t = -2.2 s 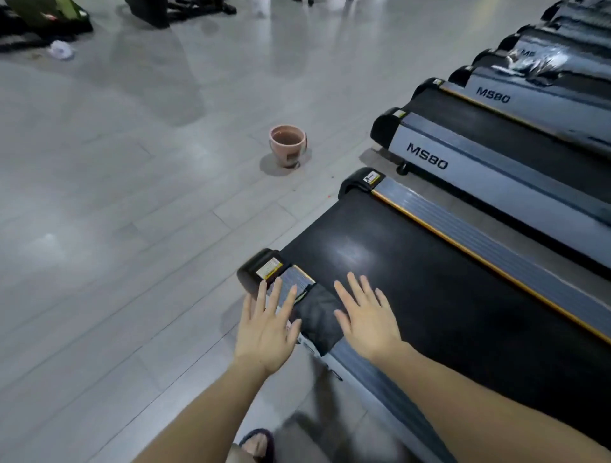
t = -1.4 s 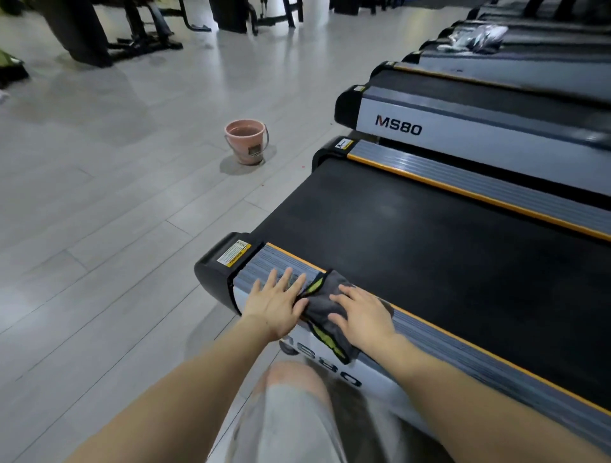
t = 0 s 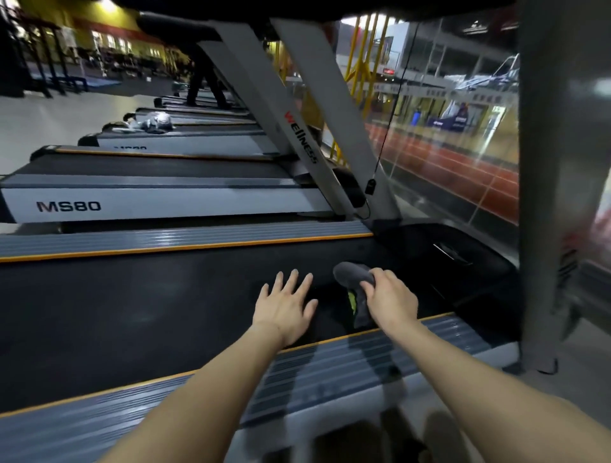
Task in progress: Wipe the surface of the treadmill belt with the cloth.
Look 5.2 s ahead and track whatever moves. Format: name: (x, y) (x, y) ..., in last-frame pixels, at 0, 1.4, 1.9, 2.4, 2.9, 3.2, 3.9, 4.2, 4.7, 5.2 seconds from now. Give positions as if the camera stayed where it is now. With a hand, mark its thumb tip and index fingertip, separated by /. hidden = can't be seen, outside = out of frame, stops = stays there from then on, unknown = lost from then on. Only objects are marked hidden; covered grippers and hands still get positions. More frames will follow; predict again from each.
dark grey cloth with green trim: (359, 289) (357, 249) (358, 250) (360, 246) (354, 239) (353, 238) (351, 240) (357, 238) (361, 239) (364, 241)
left hand: (315, 297)/(309, 272) (329, 262)/(328, 252) (334, 255)/(334, 248) (331, 254)/(330, 248) (331, 253)/(325, 247) (330, 253)/(325, 246) (332, 254)/(325, 247) stops
right hand: (364, 279)/(370, 274) (360, 247)/(364, 242) (352, 257)/(355, 249) (359, 251)/(358, 245) (352, 246)/(349, 240) (350, 243)/(349, 238) (350, 246)/(348, 242) (354, 245)/(352, 241) (359, 246)/(357, 242) (362, 247)/(360, 242)

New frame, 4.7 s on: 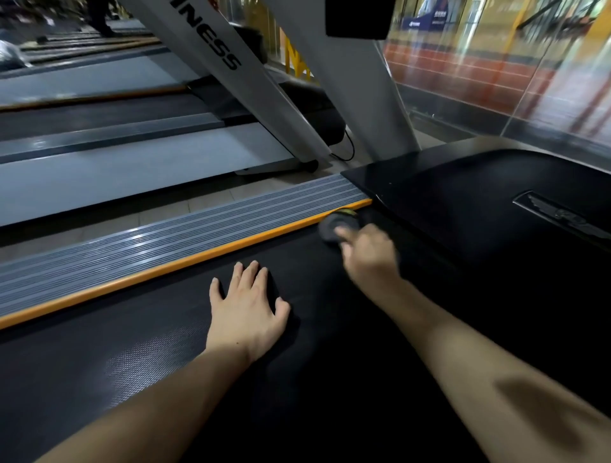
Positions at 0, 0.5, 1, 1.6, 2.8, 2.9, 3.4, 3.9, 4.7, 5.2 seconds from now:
dark grey cloth with green trim: (347, 232) (356, 234) (371, 236) (319, 264) (337, 262) (396, 236) (394, 243) (393, 247) (356, 268) (384, 271)
left hand: (280, 294)/(264, 265) (285, 295)/(265, 267) (286, 295)/(266, 267) (286, 297)/(270, 269) (285, 300)/(272, 271) (286, 299)/(271, 270) (286, 299)/(273, 271) (284, 299)/(271, 272) (284, 299)/(273, 274) (284, 308)/(278, 285)
right hand: (344, 245)/(338, 233) (352, 247)/(345, 232) (370, 248)/(363, 235) (325, 281)/(316, 268) (343, 278)/(336, 263) (394, 249)/(391, 235) (392, 256)/(387, 240) (399, 263)/(392, 247) (359, 290)/(355, 274) (384, 293)/(380, 282)

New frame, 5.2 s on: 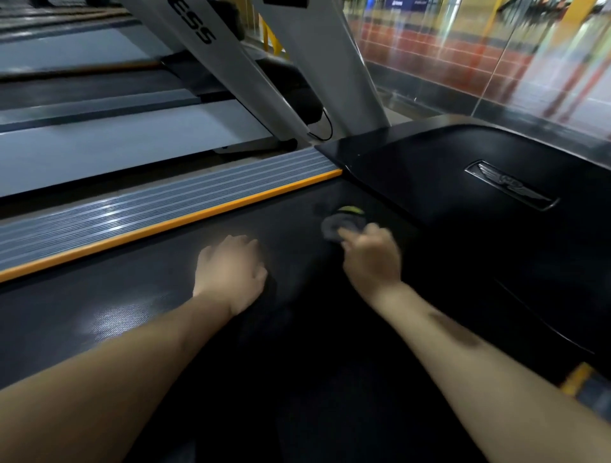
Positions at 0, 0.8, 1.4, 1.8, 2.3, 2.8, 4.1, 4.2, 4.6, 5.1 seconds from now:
dark grey cloth with green trim: (347, 228) (374, 219) (407, 224) (352, 248) (344, 254) (340, 261) (405, 250) (348, 278) (413, 252) (418, 260)
left hand: (260, 262)/(255, 243) (283, 292)/(275, 269) (282, 293)/(274, 271) (283, 294)/(274, 272) (283, 294)/(275, 274) (283, 294)/(274, 273) (284, 295)/(275, 275) (284, 296)/(274, 275) (285, 294)/(275, 276) (287, 296)/(279, 280)
right hand: (348, 246)/(345, 238) (378, 234)/(372, 224) (404, 236)/(397, 223) (362, 270)/(352, 253) (355, 277)/(347, 262) (355, 279)/(343, 268) (403, 268)/(399, 257) (358, 303)/(347, 288) (412, 272)/(410, 258) (417, 277)/(412, 264)

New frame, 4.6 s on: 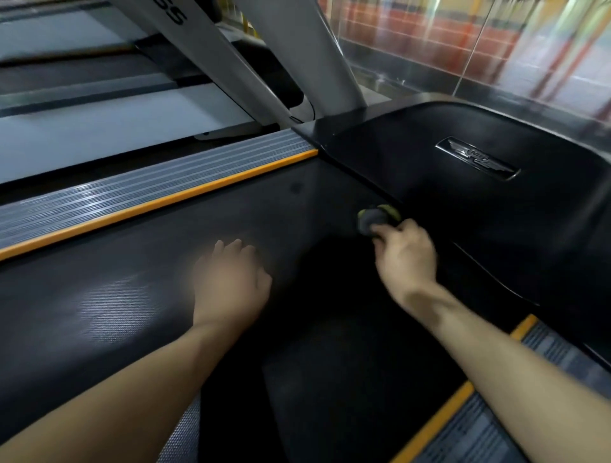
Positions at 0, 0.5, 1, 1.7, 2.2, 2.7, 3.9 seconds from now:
dark grey cloth with green trim: (380, 223) (384, 230) (392, 238) (338, 306) (337, 310) (422, 283) (364, 329)
left hand: (259, 268)/(250, 252) (261, 269)/(254, 256) (266, 281)/(259, 255) (284, 339)/(278, 312) (288, 340)/(280, 314) stops
right hand: (379, 242)/(377, 229) (382, 246)/(378, 235) (391, 258)/(383, 245) (348, 334)/(333, 313) (348, 338)/(335, 317) (438, 304)/(422, 289) (373, 348)/(357, 326)

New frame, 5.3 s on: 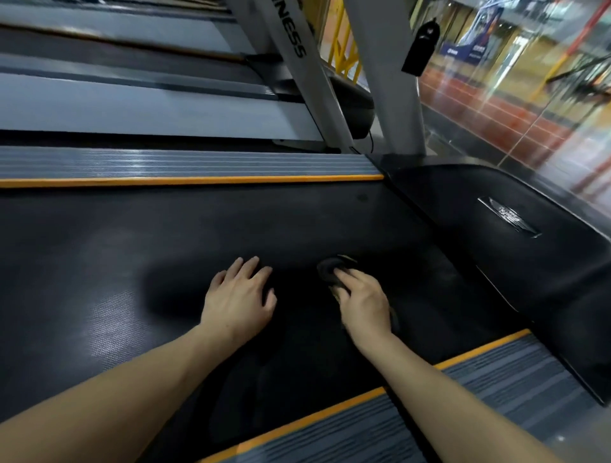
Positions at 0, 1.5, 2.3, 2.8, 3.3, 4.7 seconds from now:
dark grey cloth with green trim: (344, 277) (253, 198) (307, 198) (308, 199) (278, 198) (227, 211)
left hand: (272, 288)/(268, 264) (183, 221)/(187, 216) (179, 220)/(181, 212) stops
right hand: (337, 288)/(337, 270) (258, 205)/(249, 194) (299, 198)/(302, 188) (299, 196)/(301, 192) (274, 198)/(274, 198) (218, 218)/(218, 214)

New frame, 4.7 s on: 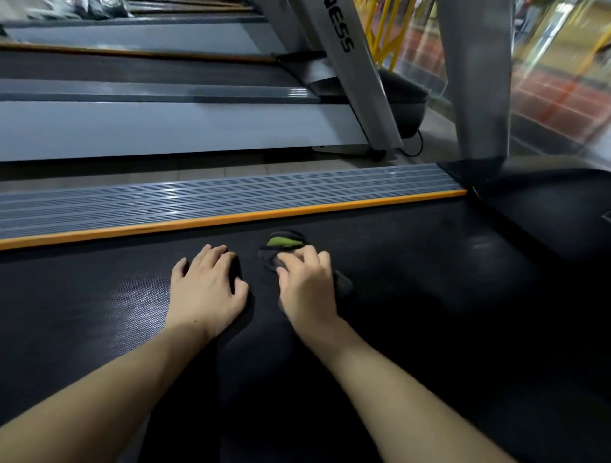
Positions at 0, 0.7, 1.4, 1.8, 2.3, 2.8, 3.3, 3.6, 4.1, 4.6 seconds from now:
dark grey cloth with green trim: (293, 260) (337, 259) (392, 257) (349, 237) (359, 231) (369, 266) (360, 282) (293, 308) (303, 314) (318, 306)
left hand: (236, 280)/(232, 262) (237, 280)/(232, 263) (236, 278)/(233, 262) (234, 280)/(233, 264) (235, 279)/(234, 264) (230, 295)/(235, 272) (240, 372)/(243, 337) (243, 375)/(243, 338) (246, 381)/(244, 340) (246, 382)/(243, 340)
right hand: (283, 270)/(281, 263) (341, 270)/(338, 263) (382, 263)/(385, 257) (344, 240)/(343, 238) (351, 233)/(352, 230) (370, 274)/(368, 269) (364, 294)/(362, 288) (299, 328)/(293, 320) (307, 337)/(301, 331) (317, 326)/(313, 320)

